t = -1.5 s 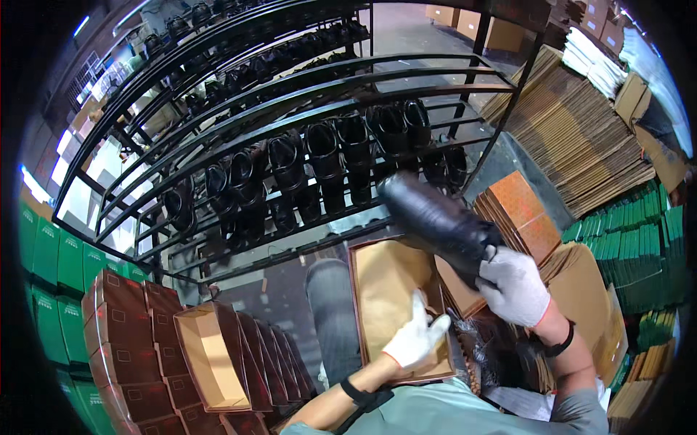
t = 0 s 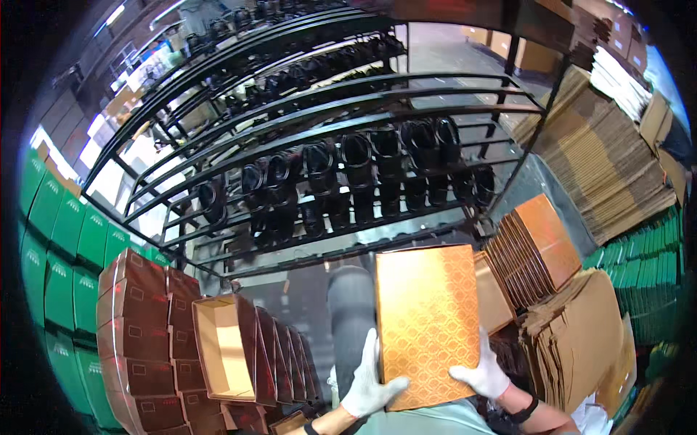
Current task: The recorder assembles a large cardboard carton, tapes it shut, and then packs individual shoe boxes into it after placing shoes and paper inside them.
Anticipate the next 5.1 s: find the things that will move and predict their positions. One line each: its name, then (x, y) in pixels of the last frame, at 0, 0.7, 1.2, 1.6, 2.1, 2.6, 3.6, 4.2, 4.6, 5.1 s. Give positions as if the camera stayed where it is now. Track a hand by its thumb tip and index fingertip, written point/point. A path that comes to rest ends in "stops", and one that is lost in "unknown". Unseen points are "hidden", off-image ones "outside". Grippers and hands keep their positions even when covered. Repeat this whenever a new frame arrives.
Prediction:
brown shoe box: (425, 332) (400, 337) (412, 319) (412, 319) (412, 319) (412, 319) (412, 319) hidden hidden hidden
brown shoe box: (227, 348) (227, 348) (222, 331) (443, 332) (504, 322) (449, 316) (387, 305) (385, 273) (397, 304) (382, 323)
orange patterned lid: (428, 326) (411, 333) (391, 323) (391, 323) (391, 323) (391, 323) (391, 323) (391, 323) hidden hidden
brown paper sheet: hidden hidden (589, 323) (590, 330) (591, 324) (432, 288) (368, 301) (351, 253) (372, 309) (364, 330)
pair of black leather shoes: (432, 144) (432, 144) (432, 144) (432, 144) (432, 144) (427, 134) (414, 269) (415, 289) (425, 300) (410, 296)
left hand: (405, 373)/(371, 328) (375, 295)/(365, 274) (231, 334)/(220, 328) (342, 369)/(357, 364) (462, 365)/(474, 310) (359, 312)/(357, 298) (468, 359)/(445, 329) (407, 316)/(391, 258) (381, 357)/(337, 321) (346, 356)/(335, 329)
right hand: (454, 369)/(474, 321) (440, 287)/(442, 254) (514, 335)/(522, 316) (568, 339)/(571, 339) (586, 306)/(579, 307) (423, 151)/(437, 138) (469, 264)/(471, 252) (462, 328)/(467, 327) (468, 339)/(470, 336) (546, 317)/(532, 300)

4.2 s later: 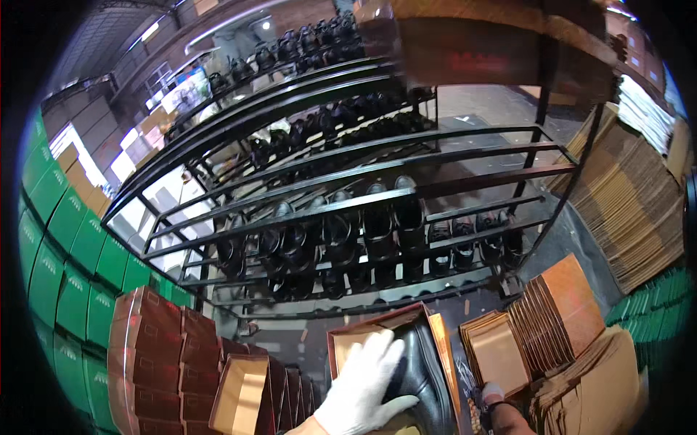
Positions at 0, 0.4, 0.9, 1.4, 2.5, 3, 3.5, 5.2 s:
brown shoe box: hidden hidden hidden (425, 408) (262, 77) hidden hidden hidden
brown shoe box: (387, 370) (393, 401) (368, 424) (399, 425) (235, 3) hidden hidden hidden
brown shoe box: (242, 396) (242, 396) (242, 396) (242, 396) (241, 386) (241, 382) (335, 351) (408, 391)
orange patterned lid: (442, 359) hidden hidden hidden (208, 46) hidden hidden hidden
orange patterned lid: (495, 353) (498, 354) (495, 379) (402, 418) hidden hidden hidden hidden
brown paper sheet: (354, 348) (373, 395) (362, 412) hidden hidden hidden hidden hidden
brown paper sheet: hidden hidden hidden hidden hidden (599, 384) (602, 390) (390, 391)
pair of black leather shoes: (393, 215) (393, 215) (393, 215) (393, 215) (393, 215) (393, 215) (393, 215) (426, 334)
left hand: (409, 397)/(399, 344) (380, 429)/(341, 392) (345, 427)/(339, 397) (370, 354)/(367, 314) (206, 76)/(210, 59) (245, 393)/(241, 384) (325, 415)/(325, 404) (427, 404)/(411, 383)
right hand: (476, 384)/(482, 383) (482, 395)/(484, 392) (553, 396)/(544, 375) (455, 361)/(462, 295) (362, 39)/(371, 6) (572, 402)/(574, 400) (580, 403)/(584, 401) (463, 384)/(464, 376)

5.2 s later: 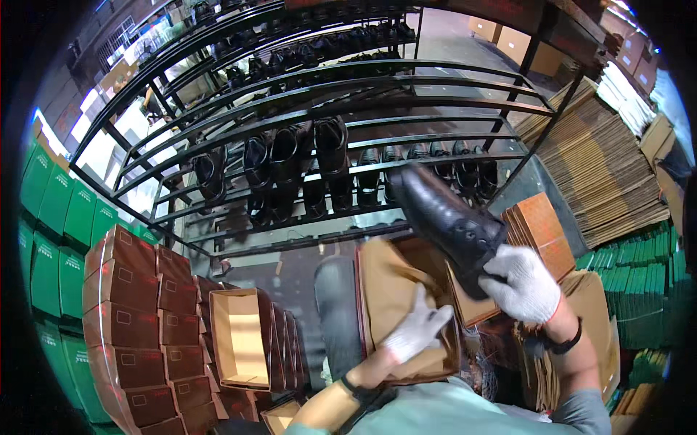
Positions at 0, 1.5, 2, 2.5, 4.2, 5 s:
brown shoe box: (408, 310) (433, 312) (413, 323) (434, 300) stops
brown shoe box: (242, 337) (242, 337) (242, 337) (251, 303) hidden (428, 278)
orange patterned lid: (476, 299) (437, 309) (413, 319) (418, 300) stops
brown paper sheet: hidden hidden hidden (584, 324) (320, 303) (380, 329)
pair of black leather shoes: (309, 150) (309, 150) (309, 150) (309, 150) (447, 188) (407, 273)
left hand: (438, 316)/(416, 297) (412, 366)/(372, 322) (369, 273)/(367, 256) (263, 312)/(251, 313) (235, 332)/(244, 324) (365, 277)/(353, 232)
right hand: (485, 279)/(485, 272) (461, 346)/(478, 297) (441, 266)/(452, 232) (566, 332)/(570, 331) (473, 199)/(459, 196) (406, 218)/(401, 189)

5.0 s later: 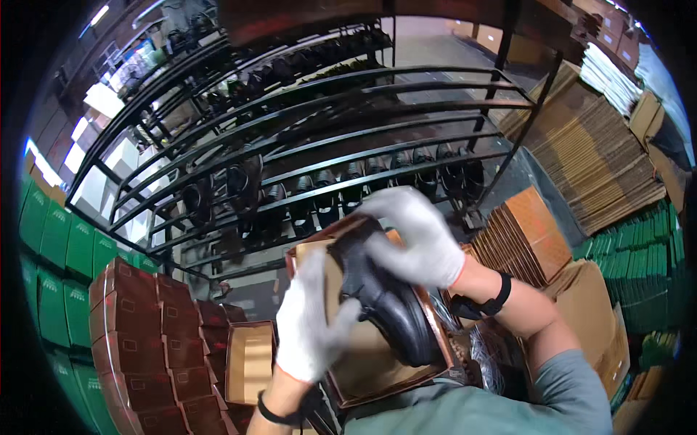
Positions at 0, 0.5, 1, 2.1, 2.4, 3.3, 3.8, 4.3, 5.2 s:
brown shoe box: (370, 315) (382, 272) (373, 319) (431, 345) hidden hidden hidden hidden hidden
brown shoe box: (252, 364) (252, 364) (252, 364) hidden hidden (250, 346) (374, 313) (361, 317) (335, 323)
orange patterned lid: (473, 291) (472, 293) (457, 273) (399, 211) hidden hidden hidden hidden hidden
brown paper sheet: (359, 348) (327, 289) (357, 332) hidden hidden hidden hidden hidden hidden
brown paper sheet: hidden hidden hidden hidden hidden (582, 310) (562, 320) (381, 309) (321, 329)
pair of black leather shoes: (381, 294) (359, 310) (383, 283) hidden hidden hidden hidden hidden hidden
pair of black leather shoes: (220, 191) (220, 191) (220, 191) (220, 191) (220, 191) (220, 191) (220, 191) (220, 191) (366, 283)
left hand: (342, 298)/(325, 257) (324, 330)/(288, 297) (337, 380)/(307, 338) (256, 18)/(268, 11) unknown
right hand: (378, 238)/(370, 211) (464, 322)/(465, 319) (515, 303)/(499, 297) (506, 320)/(496, 237) unknown

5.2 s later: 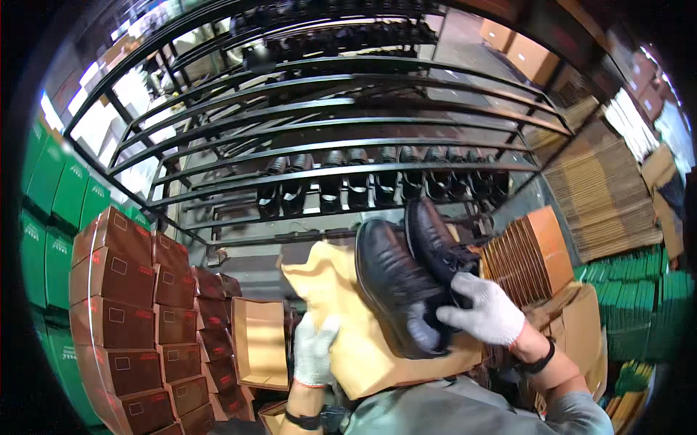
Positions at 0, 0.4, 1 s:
brown shoe box: (376, 315) (421, 319) (416, 309)
brown paper sheet: (348, 321) (402, 317) (424, 349)
pair of black leather shoes: (416, 274) (463, 308) (428, 306)
left hand: (351, 322)/(356, 312) (465, 364)/(459, 336) (408, 325)/(409, 274)
right hand: (454, 307)/(445, 283) (455, 291)/(447, 278) (445, 322)/(448, 320)

